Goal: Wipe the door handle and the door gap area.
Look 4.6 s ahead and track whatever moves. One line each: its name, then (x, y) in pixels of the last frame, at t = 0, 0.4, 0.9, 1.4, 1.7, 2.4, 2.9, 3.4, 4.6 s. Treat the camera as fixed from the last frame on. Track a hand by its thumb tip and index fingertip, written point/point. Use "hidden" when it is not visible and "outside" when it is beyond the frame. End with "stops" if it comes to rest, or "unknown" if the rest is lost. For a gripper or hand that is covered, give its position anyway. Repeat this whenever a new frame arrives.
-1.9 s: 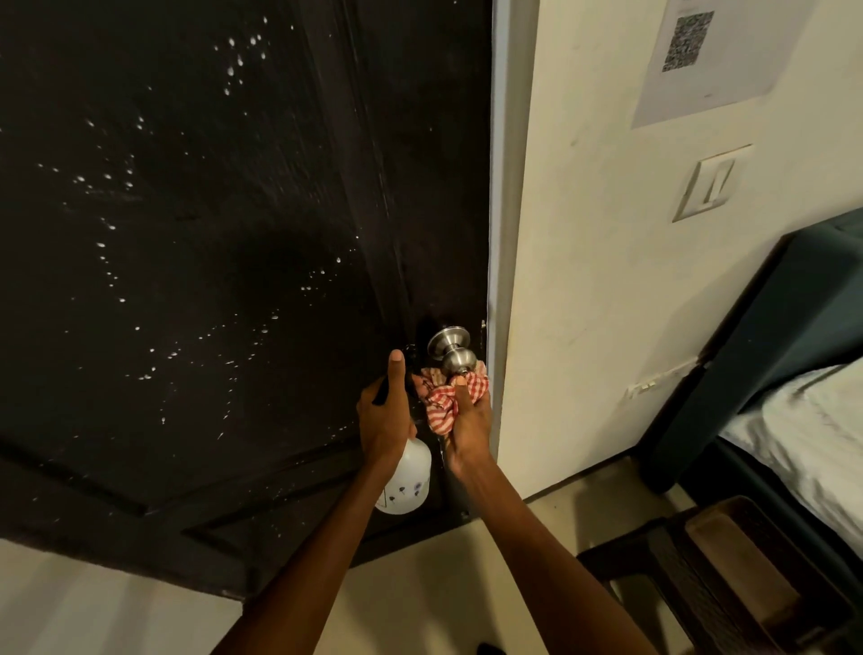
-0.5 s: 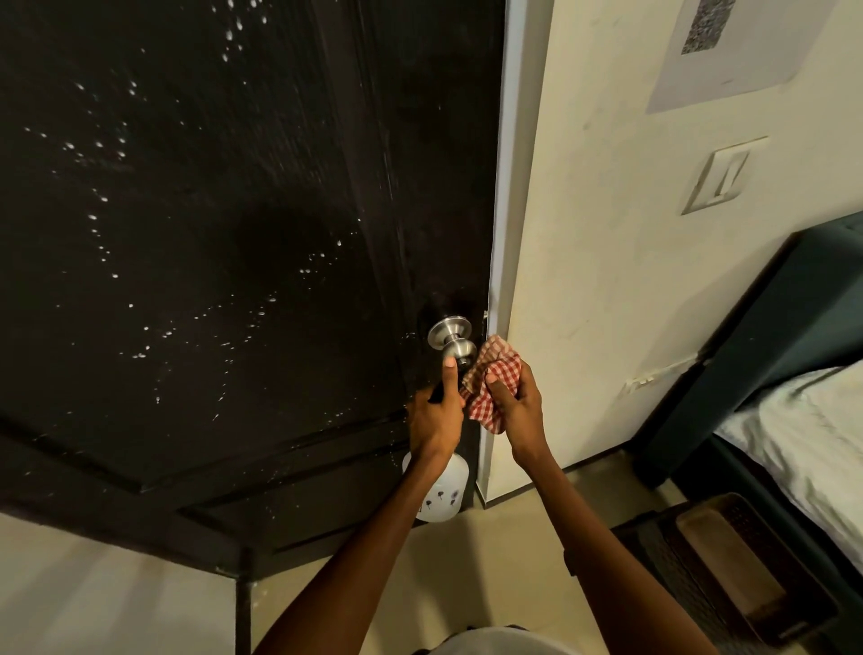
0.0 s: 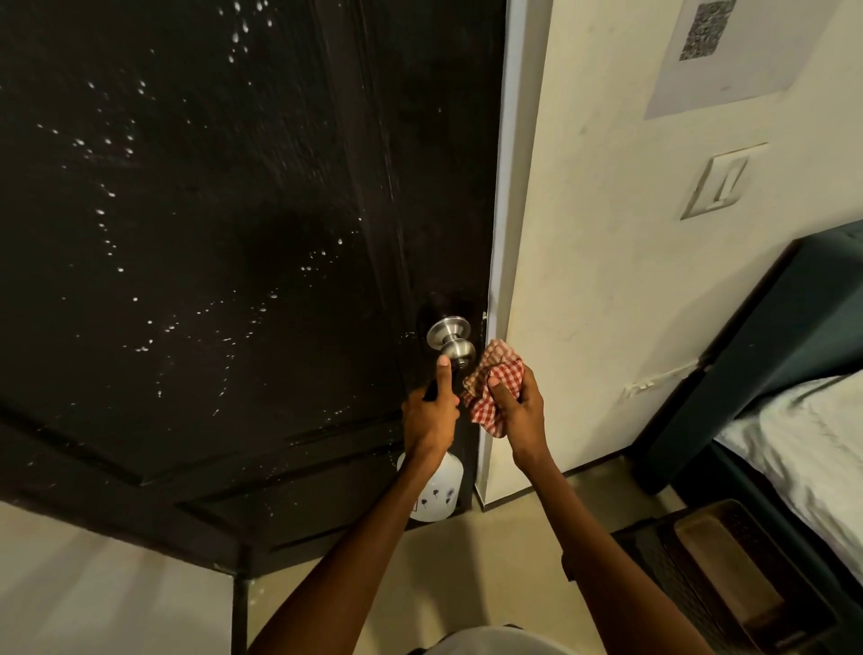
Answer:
white spray bottle with black trigger: (437, 475) (436, 479) (436, 483) (413, 483) (415, 482) (422, 479) (420, 474) (411, 474) (405, 485)
red and white checkered cloth: (494, 385) (492, 389) (497, 384) (460, 347) (464, 346) (469, 345) (460, 341) (460, 343) (447, 393)
left hand: (448, 358)/(461, 402) (444, 360)/(458, 408) (440, 362)/(457, 403) (410, 368)/(432, 401) (415, 364)/(436, 397) (421, 362)/(442, 397) (422, 359)/(442, 394) (415, 358)/(436, 393) (405, 364)/(401, 382)
right hand: (496, 378)/(509, 355) (495, 381)/(508, 358) (496, 381)/(510, 356) (451, 368)/(467, 333) (465, 363)/(464, 330) (463, 360)/(470, 317) (459, 360)/(460, 326) (460, 358)/(465, 325) (453, 375)/(459, 369)

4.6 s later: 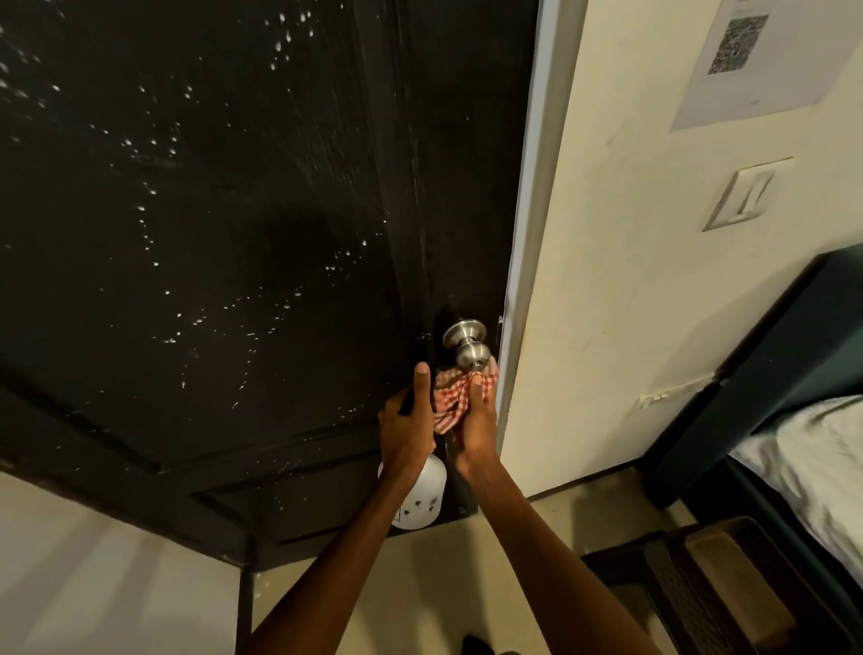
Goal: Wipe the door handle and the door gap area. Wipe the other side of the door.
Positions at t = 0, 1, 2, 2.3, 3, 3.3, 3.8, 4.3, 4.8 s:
white spray bottle with black trigger: (418, 483) (412, 468) (400, 462) (394, 460) (391, 460) (390, 462) (389, 469) (383, 453) (337, 361)
red and white checkered cloth: (461, 396) (468, 343) (470, 328) (471, 337) (466, 335) (477, 331) (447, 364) (493, 351) (477, 290)
left hand: (423, 365)/(417, 382) (409, 358)/(432, 385) (387, 352)/(415, 378) (382, 351)/(410, 376) (378, 347)/(408, 373) (379, 351)/(408, 377) (381, 355)/(408, 382) (376, 334)/(405, 366) (310, 191)/(366, 255)
right hand: (468, 378)/(474, 373) (459, 353)/(470, 326) (462, 337)/(478, 318) (442, 401)/(438, 356) (441, 379)/(435, 348) (476, 329)/(482, 318) (485, 360)/(444, 343) (514, 349)/(508, 338) (533, 269)/(498, 254)

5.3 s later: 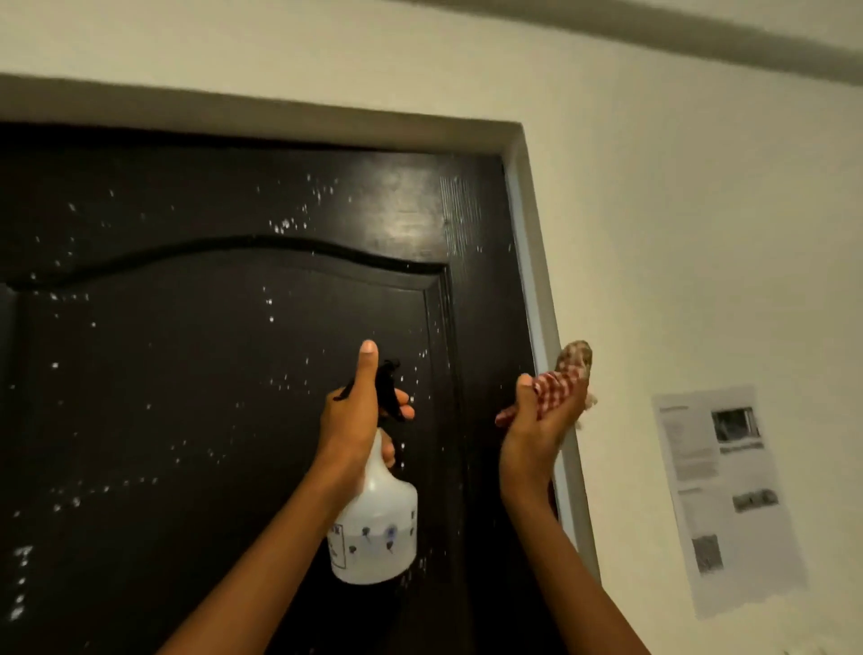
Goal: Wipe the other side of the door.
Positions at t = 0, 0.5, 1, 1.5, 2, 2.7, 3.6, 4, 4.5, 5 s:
white spray bottle with black trigger: (375, 502) (388, 296) (358, 282) (330, 282) (307, 274) (325, 275) (314, 274) (286, 278) (229, 269) (209, 283)
red and white checkered cloth: (553, 386) (491, 239) (491, 240) (473, 243) (403, 188) (438, 194) (452, 179) (436, 211) (422, 220) (385, 218)
left hand: (369, 344)/(406, 403) (402, 158)/(425, 227) (370, 147)/(393, 219) (332, 146)/(365, 218) (301, 134)/(339, 204) (336, 130)/(363, 207) (333, 130)/(355, 203) (291, 133)/(318, 209) (225, 123)/(263, 198) (210, 162)/(243, 210)
right hand: (527, 375)/(585, 367) (451, 258)/(496, 216) (443, 257)/(491, 217) (422, 258)/(461, 218) (354, 201)/(375, 157) (414, 222)/(418, 178) (421, 198)/(428, 155) (398, 233)/(403, 194) (376, 224)/(401, 190) (337, 223)/(367, 185)

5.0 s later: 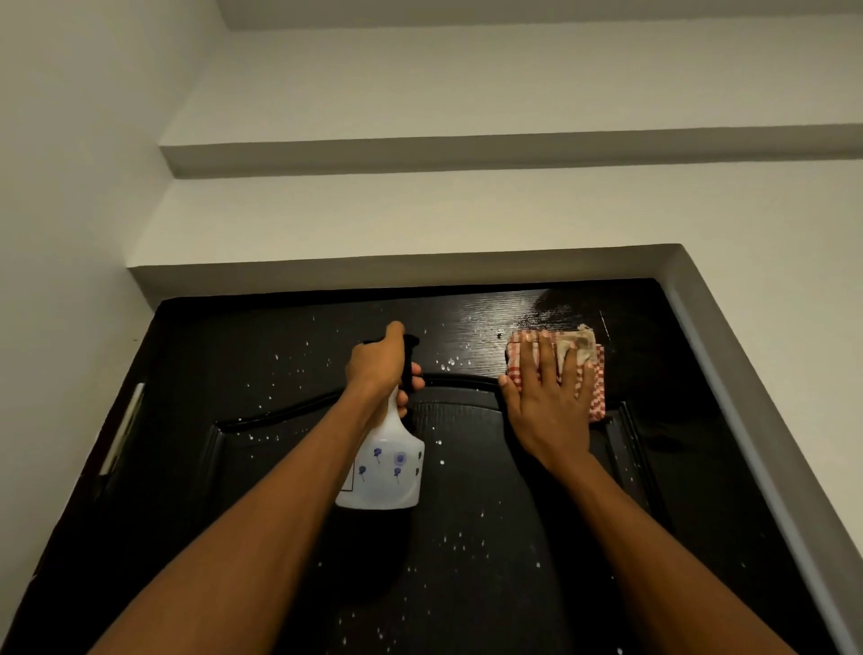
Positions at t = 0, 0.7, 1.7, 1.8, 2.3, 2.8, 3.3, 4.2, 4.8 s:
white spray bottle with black trigger: (384, 446) (383, 478) (385, 460) (384, 460) (344, 457) (277, 466) (222, 481) (162, 489) (259, 474)
red and white checkered cloth: (556, 370) (545, 376) (546, 374) (547, 373) (542, 372) (478, 369) (416, 365) (333, 347) (536, 309)
left hand: (398, 331)/(419, 371) (384, 354)/(415, 393) (377, 341)/(408, 375) (378, 341)/(409, 375) (341, 334)/(371, 371) (287, 341)/(313, 378) (232, 356)/(260, 391) (182, 350)/(214, 392) (272, 337)/(304, 384)
right hand: (507, 378)/(530, 339) (497, 385)/(519, 344) (497, 384)/(519, 345) (498, 384)/(520, 344) (491, 379)/(514, 344) (428, 373)/(458, 338) (364, 372)/(398, 334) (282, 368)/(301, 327) (489, 305)/(527, 287)

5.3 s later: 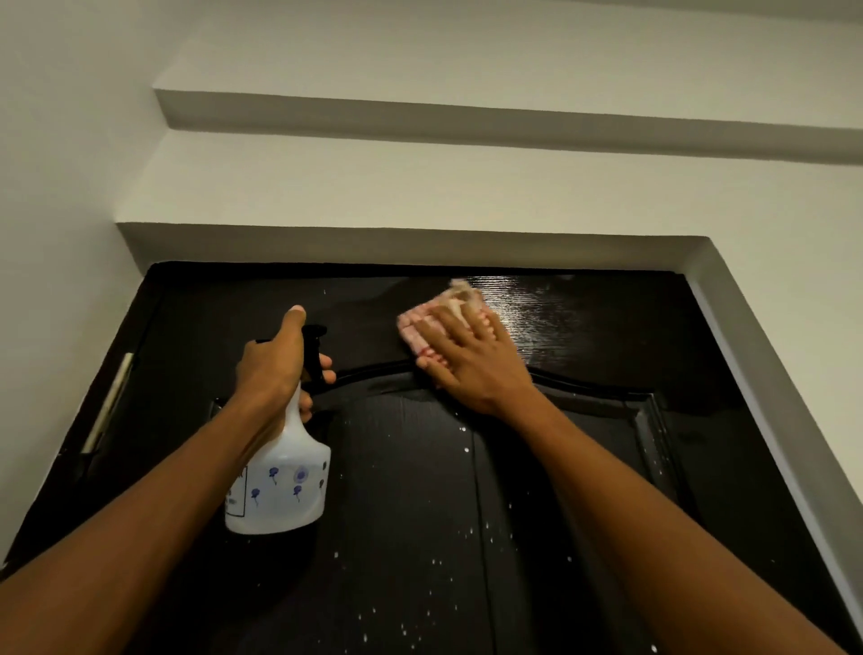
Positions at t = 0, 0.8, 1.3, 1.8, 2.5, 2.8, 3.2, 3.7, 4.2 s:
white spray bottle with black trigger: (283, 456) (186, 470) (159, 483) (107, 459) (30, 507) (19, 539) outside outside outside
red and white checkered cloth: (446, 321) (337, 339) (468, 331) (367, 290) (193, 323) (271, 336) (290, 348) (264, 286) (186, 312)
left hand: (298, 306)/(327, 358) (219, 308)/(247, 358) (193, 314)/(226, 370) (139, 294)/(177, 353) (100, 330)/(112, 395) (99, 344)/(116, 409) (64, 342)/(93, 421) (18, 305)/(65, 365) (19, 303)/(76, 368)
right hand: (427, 358)/(421, 316) (297, 380)/(303, 332) (419, 328)/(449, 301) (334, 306)/(354, 268) (152, 365)/(154, 321) (243, 371)/(254, 325) (235, 376)/(264, 332) (213, 299)/(247, 262) (167, 344)/(164, 307)

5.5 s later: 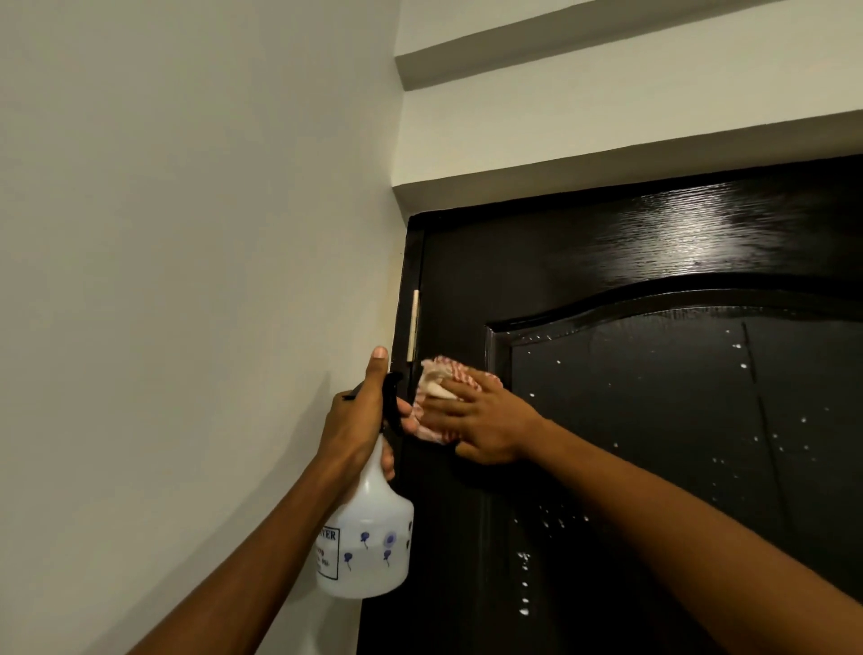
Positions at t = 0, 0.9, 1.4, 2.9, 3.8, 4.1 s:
white spray bottle with black trigger: (367, 516) (485, 487) (478, 473) (442, 473) (419, 507) (409, 527)
red and white checkered cloth: (450, 398) (683, 383) (679, 384) (528, 332) (525, 382) (520, 488)
left hand: (375, 346)/(412, 401) (483, 336)/(503, 395) (478, 348)/(502, 389) (452, 339)/(480, 389) (430, 367)/(460, 420) (421, 380)/(451, 437)
right hand: (455, 441)/(423, 412) (633, 415)/(666, 362) (627, 411)/(665, 362) (498, 372)/(502, 335) (498, 425)/(499, 384) (515, 547)/(496, 499)

